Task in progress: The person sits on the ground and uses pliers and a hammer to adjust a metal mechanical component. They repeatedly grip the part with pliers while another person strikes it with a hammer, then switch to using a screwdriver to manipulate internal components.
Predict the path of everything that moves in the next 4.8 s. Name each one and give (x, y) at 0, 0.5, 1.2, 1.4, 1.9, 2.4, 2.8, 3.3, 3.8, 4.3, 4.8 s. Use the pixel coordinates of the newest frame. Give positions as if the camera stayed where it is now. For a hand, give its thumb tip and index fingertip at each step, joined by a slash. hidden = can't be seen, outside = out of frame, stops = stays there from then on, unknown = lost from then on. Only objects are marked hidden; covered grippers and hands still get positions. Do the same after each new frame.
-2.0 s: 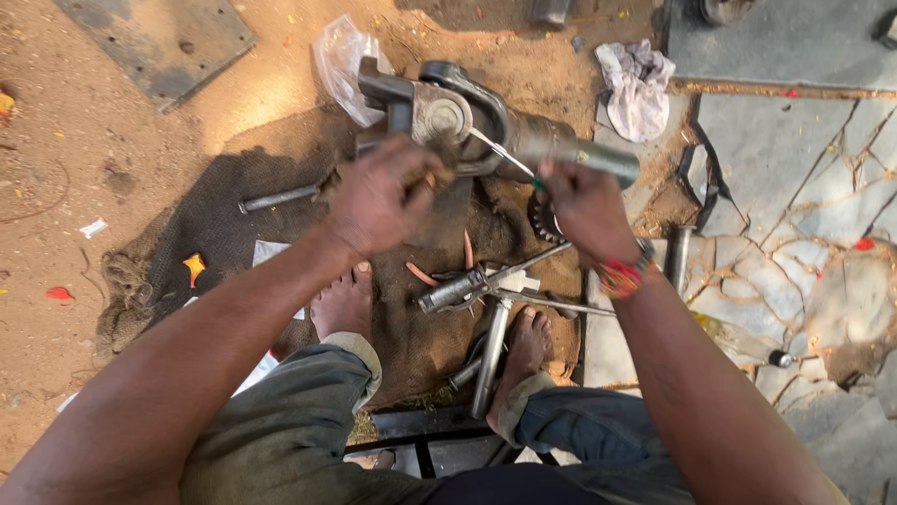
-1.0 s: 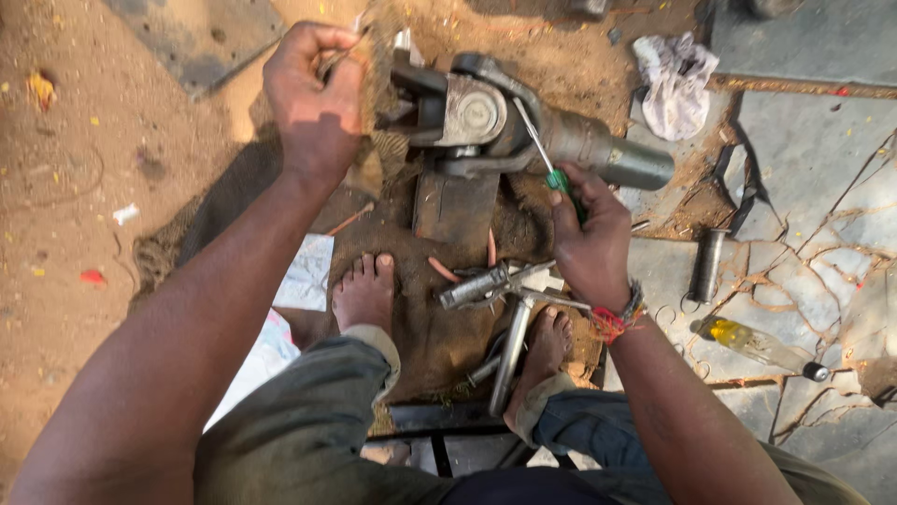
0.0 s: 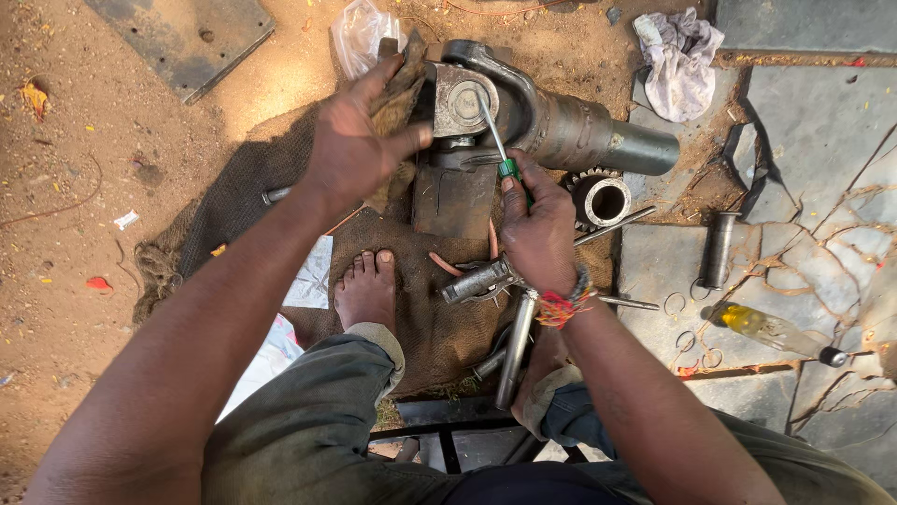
steel universal joint shaft: (526, 123) (533, 118) (523, 128) (530, 128) (533, 128) (533, 128) (517, 119) (520, 110) (523, 84) (527, 98) (528, 143)
green-handled screwdriver: (505, 160) (499, 154) (571, 105) (561, 222) (519, 230) stops
brown burlap rag: (401, 91) (391, 95) (392, 98) (398, 112) (304, 278) (353, 306) (338, 269) stops
left hand: (421, 123)/(392, 59) (411, 144)/(400, 58) (414, 148)/(401, 65) (421, 149)/(412, 66) (348, 271)/(337, 270) (398, 289)/(359, 288) (389, 148)/(367, 115) (428, 56)/(394, 100) outside/(400, 36) (404, 49)/(378, 55) (418, 210)/(402, 172)
right hand: (506, 178)/(505, 151) (496, 181)/(493, 140) (618, 117)/(575, 97) (578, 235)/(561, 215) (512, 310)/(494, 276) (567, 300)/(570, 254) (539, 174)/(566, 82) (531, 173)/(550, 73) (544, 150)/(542, 61) (523, 171)/(546, 70) (524, 216)/(515, 125)

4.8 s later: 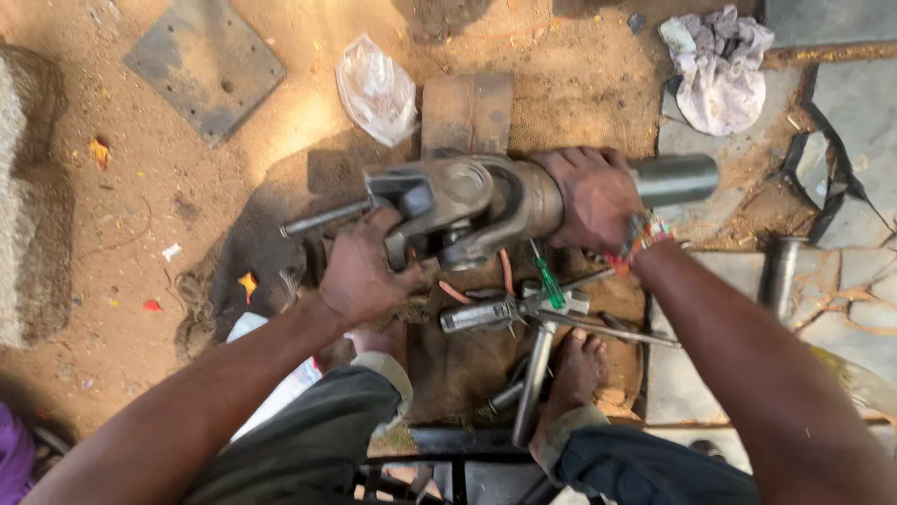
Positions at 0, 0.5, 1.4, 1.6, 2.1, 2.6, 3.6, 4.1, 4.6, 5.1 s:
steel universal joint shaft: (527, 199) (551, 146) (438, 196) stops
long metal tongs: (530, 307) (530, 307) (530, 307) (529, 330) (520, 378) (516, 330) (491, 148) (486, 162) (494, 162) (496, 164)
cylindrical steel punch: (476, 316) (476, 316) (493, 309) (465, 311) (405, 356) (418, 356) (356, 181) (353, 198) (364, 197) (361, 198)
left hand: (422, 260)/(407, 222) (429, 146)/(416, 122) (466, 328)/(464, 297) (467, 297)/(453, 285) (349, 281)/(380, 270) (383, 260)/(408, 262) (574, 197)/(604, 164) (564, 243)/(627, 214) (607, 275)/(641, 271) (609, 279)/(644, 268)
right hand: (546, 251)/(535, 156) (559, 187)/(597, 103) (619, 337)/(605, 304) (599, 377)/(581, 362) outside/(606, 490) (583, 504)/(565, 455) (521, 377)/(548, 317) (553, 449)/(658, 346) stops

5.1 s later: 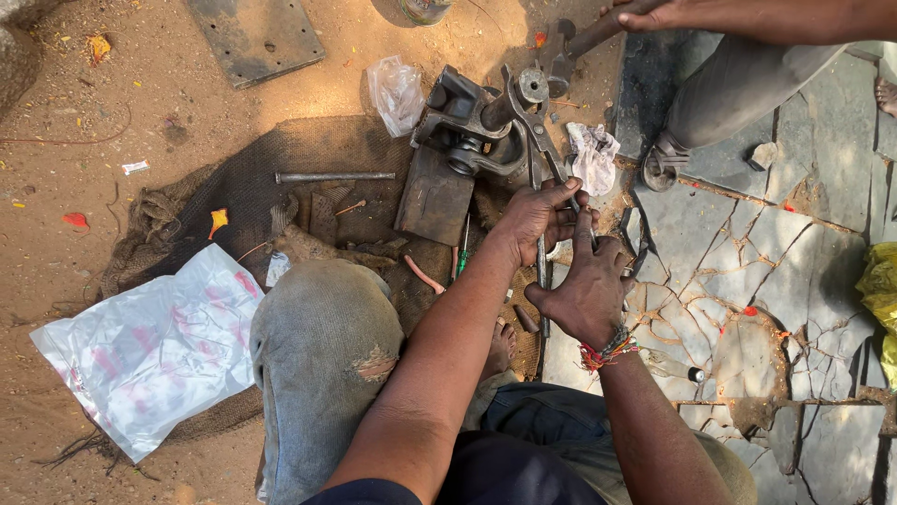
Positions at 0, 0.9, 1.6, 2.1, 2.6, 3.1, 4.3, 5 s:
long metal tongs: (535, 128) (543, 129) (541, 134) (542, 134) (548, 131) (546, 129) (545, 134) (603, 118)
cylindrical steel punch: (514, 101) (525, 98) (523, 103) (523, 101) (518, 109) (527, 100) (515, 109) (585, 80)
left hand: (574, 181)/(578, 190) (575, 182)/(582, 188) (573, 184)/(581, 189) (574, 183)/(584, 190) (579, 184)/(586, 192) (578, 182)/(584, 195) (578, 183)/(586, 193) (620, 194)/(619, 201)
right hand: (528, 294)/(592, 209) (533, 293)/(597, 212) (531, 298)/(595, 214) (529, 297)/(593, 216) (529, 297)/(597, 213) (530, 297)/(597, 213) (531, 297)/(594, 212) (542, 283)/(625, 219)

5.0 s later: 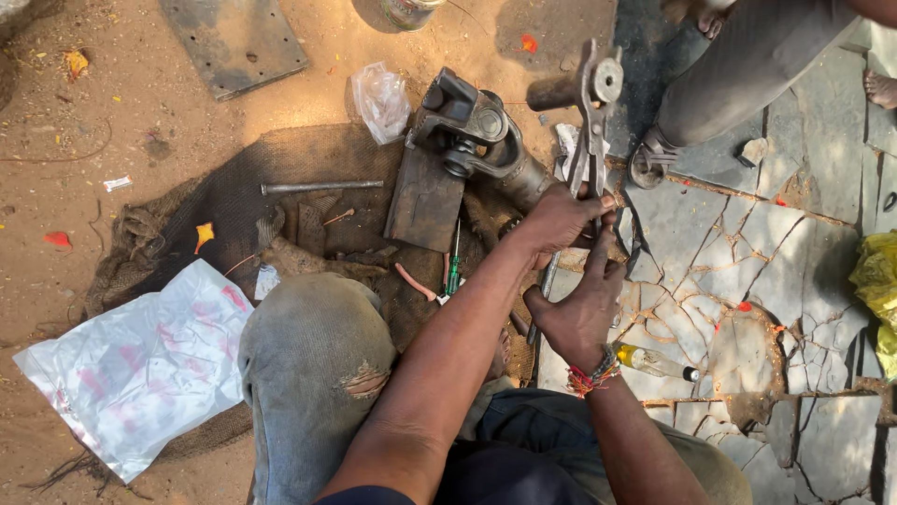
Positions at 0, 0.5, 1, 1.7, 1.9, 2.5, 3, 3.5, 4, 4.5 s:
steel universal joint shaft: (502, 151) (502, 151) (502, 151) (502, 151) (502, 151) (502, 151) (512, 150) (504, 159) (493, 171) (493, 171)
long metal tongs: (593, 126) (536, 136) (535, 137) (587, 137) (602, 131) (549, 135) (534, 137) (519, 150) stops
cylindrical steel punch: (575, 88) (512, 112) (513, 112) (567, 102) (584, 93) (528, 107) (521, 110) (504, 119) (504, 119) (503, 128)
left hand: (611, 201)/(610, 208) (568, 194)/(570, 200) (565, 190)/(569, 198) (599, 214)/(594, 221) (613, 214)/(607, 222) (569, 193)/(570, 204) (430, 142)/(442, 112) (420, 162)/(421, 139) (462, 182)/(445, 187) (550, 211)/(560, 218)
right hand: (534, 291)/(616, 227) (520, 296)/(584, 222) (514, 295)/(577, 218) (525, 292)/(606, 235) (533, 292)/(616, 234) (518, 292)/(587, 223) (511, 290)/(575, 216) (521, 300)/(568, 221) (516, 300)/(568, 221) (513, 312)/(568, 232)

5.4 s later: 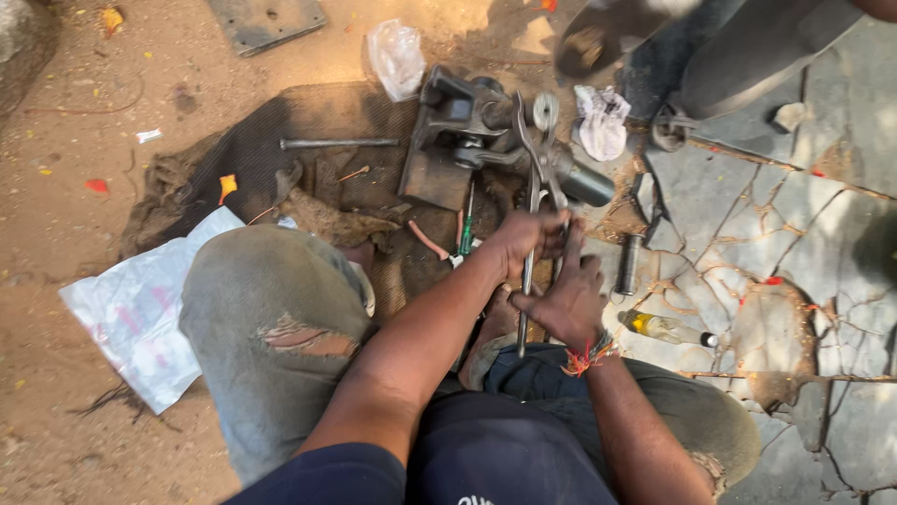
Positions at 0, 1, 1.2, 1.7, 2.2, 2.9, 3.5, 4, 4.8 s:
long metal tongs: (541, 157) (583, 124) (549, 138) (540, 143) (538, 143) (538, 143) (539, 137) (538, 137) (557, 155)
cylindrical steel punch: (533, 115) (566, 66) (531, 95) (523, 102) (522, 103) (523, 105) (523, 106) (519, 111) (530, 125)
left hand: (566, 214)/(575, 217) (610, 199)/(619, 195) (582, 204)/(589, 200) (568, 202)/(576, 201) (564, 200)/(574, 202) (568, 201)/(578, 204) (569, 189)/(580, 197) (568, 183)/(579, 199) (578, 205)/(586, 218)
right hand: (517, 302)/(586, 223) (540, 287)/(629, 205) (527, 289)/(599, 211) (519, 288)/(586, 211) (515, 288)/(581, 211) (515, 289)/(580, 215) (512, 277)/(580, 205) (520, 276)/(575, 206) (525, 289)/(583, 228)

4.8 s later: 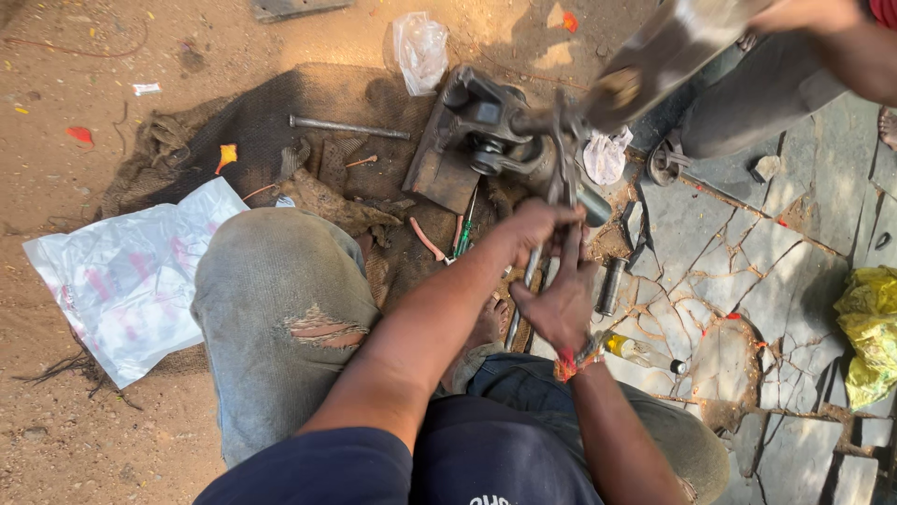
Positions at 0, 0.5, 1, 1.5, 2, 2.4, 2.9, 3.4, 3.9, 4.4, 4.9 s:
long metal tongs: (566, 157) (678, 146) (595, 145) (550, 131) (548, 140) (547, 141) (552, 151) (521, 247) (482, 244) stops
cylindrical steel punch: (544, 123) (676, 95) (581, 109) (538, 99) (539, 103) (538, 103) (548, 118) (482, 214) (422, 238) (447, 239) (447, 239)
left hand: (580, 210)/(585, 223) (660, 230)/(650, 234) (606, 220)/(602, 219) (571, 196)/(572, 200) (566, 197)/(569, 200) (566, 196)/(569, 201) (569, 209)/(563, 216) (538, 266)/(533, 277) (464, 209)/(463, 185) (489, 174)/(483, 148) (576, 196)/(573, 182)
right hand: (520, 289)/(584, 233) (561, 281)/(652, 240) (533, 280)/(603, 228) (510, 262)/(577, 200) (501, 268)/(570, 202) (501, 267)/(568, 203) (501, 272)/(567, 219) (532, 326)/(542, 275) (487, 310)/(483, 279) (518, 271)/(519, 269) (548, 323)/(568, 320)

